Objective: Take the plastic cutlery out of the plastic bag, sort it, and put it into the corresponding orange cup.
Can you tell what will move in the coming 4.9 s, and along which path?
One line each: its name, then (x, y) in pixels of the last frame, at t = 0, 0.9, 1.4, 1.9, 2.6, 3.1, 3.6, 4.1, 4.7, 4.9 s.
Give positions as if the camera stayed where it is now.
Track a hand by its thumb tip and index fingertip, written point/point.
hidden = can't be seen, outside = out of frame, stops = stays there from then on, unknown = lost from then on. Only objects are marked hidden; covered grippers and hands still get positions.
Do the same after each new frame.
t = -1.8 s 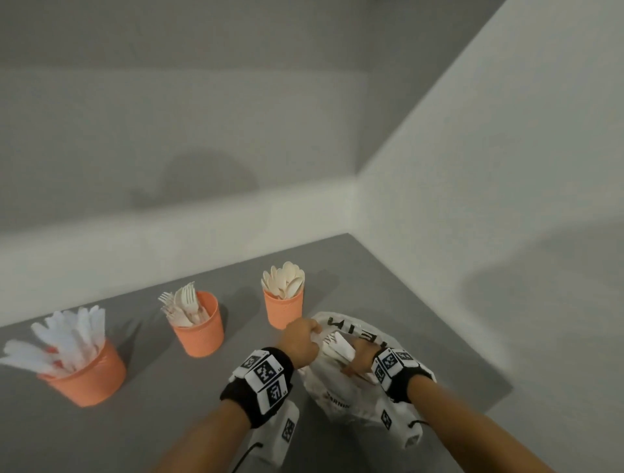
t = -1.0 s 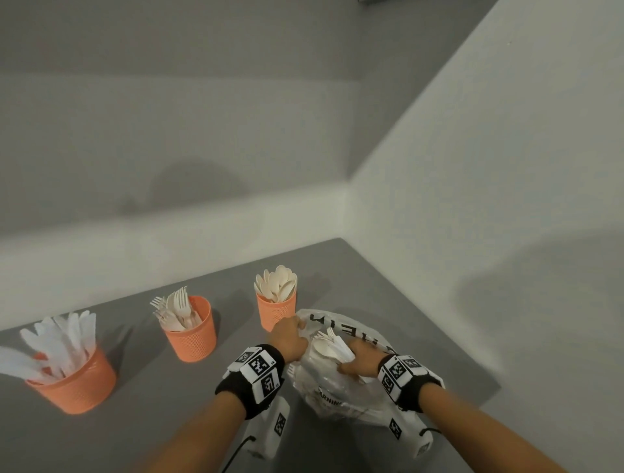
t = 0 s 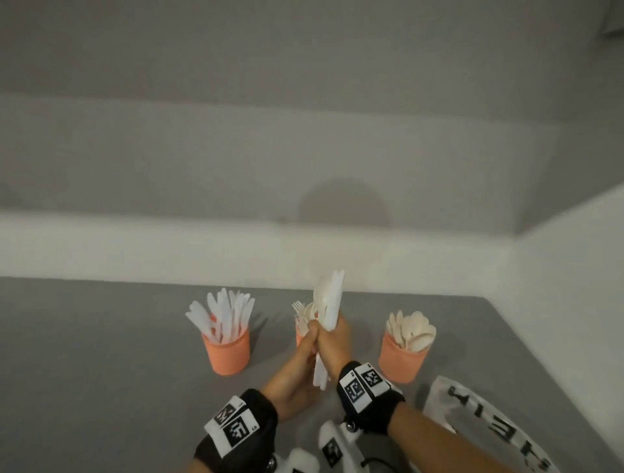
bunch of mixed white plastic cutlery: (328, 324) (270, 333) (278, 322) (286, 315) (295, 314) (290, 317) (285, 310) (285, 311) (289, 308) (296, 301)
few white plastic knives: hidden hidden hidden (263, 315) (239, 317) (249, 324) (181, 281) (208, 300) hidden hidden
left hand: (316, 326)/(346, 345) (279, 297)/(285, 317) (272, 306)/(268, 317) (268, 307)/(265, 320) (241, 299)/(248, 298) (253, 308)/(259, 315) (191, 260)/(190, 280) (220, 284)/(213, 287) (258, 271)/(261, 275) (298, 294)/(290, 303)
right hand: (311, 327)/(312, 319) (254, 337)/(250, 355) (263, 317)/(258, 329) (272, 317)/(265, 321) (280, 317)/(278, 318) (272, 318)/(262, 323) (273, 303)/(265, 304) (275, 308)/(265, 316) (280, 310)/(276, 315) (288, 313)/(285, 308)

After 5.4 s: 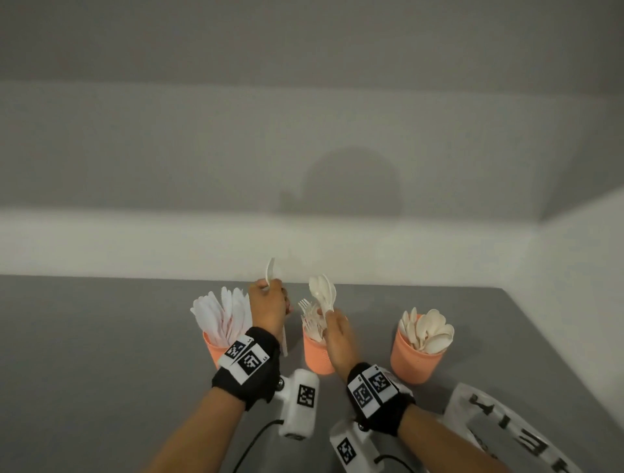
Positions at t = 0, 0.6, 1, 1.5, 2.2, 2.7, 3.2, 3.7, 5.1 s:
bunch of mixed white plastic cutlery: (327, 307) (312, 305) (318, 308) (317, 309) (332, 298) (353, 304) (367, 305) (411, 300) (437, 315)
few white plastic forks: (275, 297) (283, 312) (289, 321) (288, 335) (299, 311) (300, 292) (338, 290) (358, 276) (349, 306)
left hand: (277, 282)/(278, 281) (310, 294)/(309, 297) (301, 298)/(305, 316) (291, 296)/(298, 324) (323, 295)/(321, 307) (313, 282)/(314, 295) (354, 280)/(361, 296) (392, 266)/(398, 264) (358, 296)/(356, 298)
right hand: (321, 306)/(315, 320) (310, 321)/(312, 302) (309, 320)/(306, 311) (316, 309)/(307, 315) (327, 307)/(328, 310) (350, 313)/(342, 315) (364, 316)/(360, 317) (402, 279)/(413, 324) (437, 315)/(430, 302)

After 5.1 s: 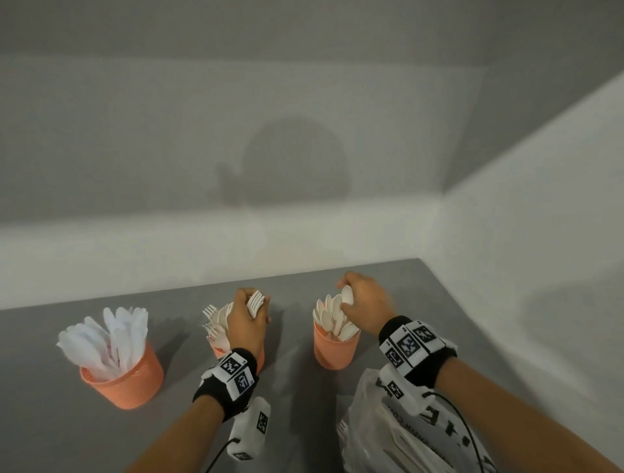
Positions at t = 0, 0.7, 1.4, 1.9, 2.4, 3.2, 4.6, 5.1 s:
clear plastic bag with black lettering: (409, 429) (409, 429) outside outside outside outside (388, 412) (388, 412)
bunch of mixed white plastic cutlery: hidden hidden hidden hidden (377, 421) (388, 420) (227, 330) (193, 348)
left hand: (265, 294)/(261, 297) (267, 312)/(253, 303) (343, 339)/(344, 341) (356, 435)/(376, 400) (344, 421)/(364, 392) (355, 416)/(354, 370) (216, 348)/(243, 366) (217, 369)/(212, 369)
right hand: (346, 301)/(339, 288) (309, 326)/(325, 288) (357, 361)/(365, 382) outside/(390, 413) (373, 461)/(376, 402) (387, 454)/(378, 413) (206, 326)/(210, 322) (166, 349)/(156, 362)

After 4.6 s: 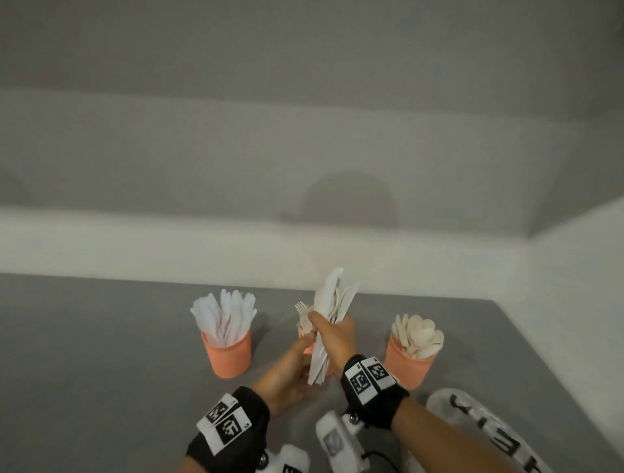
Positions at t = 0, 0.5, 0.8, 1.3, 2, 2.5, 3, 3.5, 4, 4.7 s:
bunch of mixed white plastic cutlery: (328, 322) (302, 330) (301, 326) (316, 327) (313, 333) (321, 335) (326, 337) (309, 342) (317, 328) (318, 335)
few white plastic knives: hidden hidden hidden hidden (289, 307) (289, 328) (267, 309) (295, 325) (289, 299) (286, 310)
left hand: (320, 334)/(337, 355) (317, 352)/(315, 351) (313, 356)/(315, 357) (325, 360)/(326, 362) (289, 306)/(291, 316) (313, 322)/(312, 332) (268, 289)/(278, 302) (320, 324)/(322, 332) (323, 295)/(306, 299) (307, 313)/(304, 324)
right hand: (310, 315)/(314, 313) (282, 326)/(274, 334) (279, 332)/(281, 338) (296, 327)/(289, 333) (291, 329)/(293, 326) (301, 338)/(295, 332) (302, 330)/(305, 338) (280, 349)/(292, 363) (303, 328)/(300, 329) (299, 326)/(296, 323)

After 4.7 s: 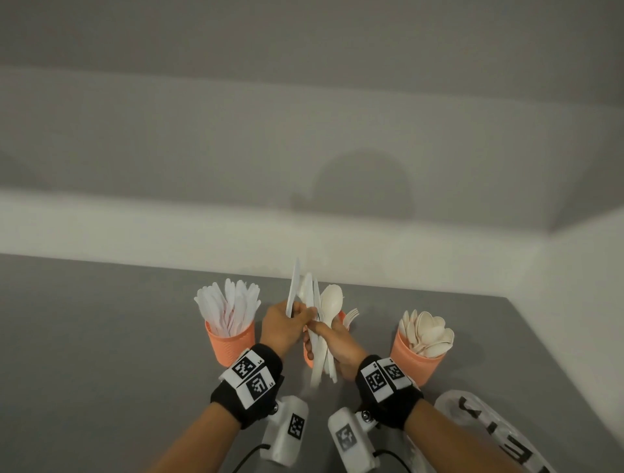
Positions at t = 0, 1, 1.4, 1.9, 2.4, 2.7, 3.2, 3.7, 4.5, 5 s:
bunch of mixed white plastic cutlery: (324, 330) (315, 339) (312, 318) (325, 317) (322, 318) (322, 318) (320, 317) (325, 318) (309, 311) (308, 315)
few white plastic knives: (292, 302) (290, 314) (282, 286) (279, 302) (278, 306) (283, 303) (289, 302) (279, 310) (210, 272) (227, 294)
left hand: (313, 307)/(309, 318) (324, 300)/(323, 317) (316, 294)/(305, 292) (305, 287)/(302, 306) (282, 289)/(291, 302) (302, 299)/(303, 301) (310, 299)/(309, 312) (284, 293)/(295, 300) (228, 259)/(227, 283) (241, 275)/(242, 284)
right hand: (304, 319)/(301, 317) (286, 341)/(290, 342) (293, 328)/(294, 328) (314, 304)/(308, 316) (311, 308)/(303, 316) (308, 311)/(308, 319) (307, 313)/(297, 315) (309, 309)/(306, 315) (307, 292)/(292, 307) (299, 300)/(292, 304)

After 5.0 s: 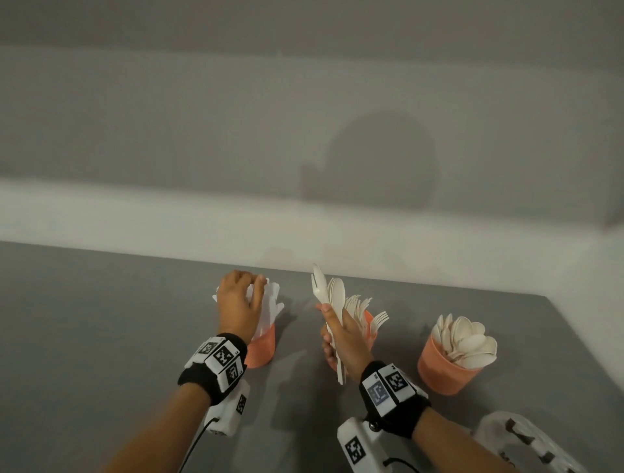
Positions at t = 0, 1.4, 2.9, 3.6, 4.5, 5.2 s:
bunch of mixed white plastic cutlery: (333, 320) (374, 322) (362, 330) (416, 321) (464, 335) hidden
few white plastic forks: hidden (308, 313) (330, 285) (399, 282) (363, 311) hidden
left hand: (261, 275)/(262, 285) (323, 290)/(324, 297) (345, 278)/(344, 299) (428, 278)/(414, 272) (370, 293)/(378, 302) (367, 327)/(375, 291)
right hand: (324, 304)/(315, 307) (372, 298)/(345, 301) (346, 322)/(336, 324) (398, 304)/(394, 277) (455, 324)/(460, 307) (443, 326)/(438, 299)

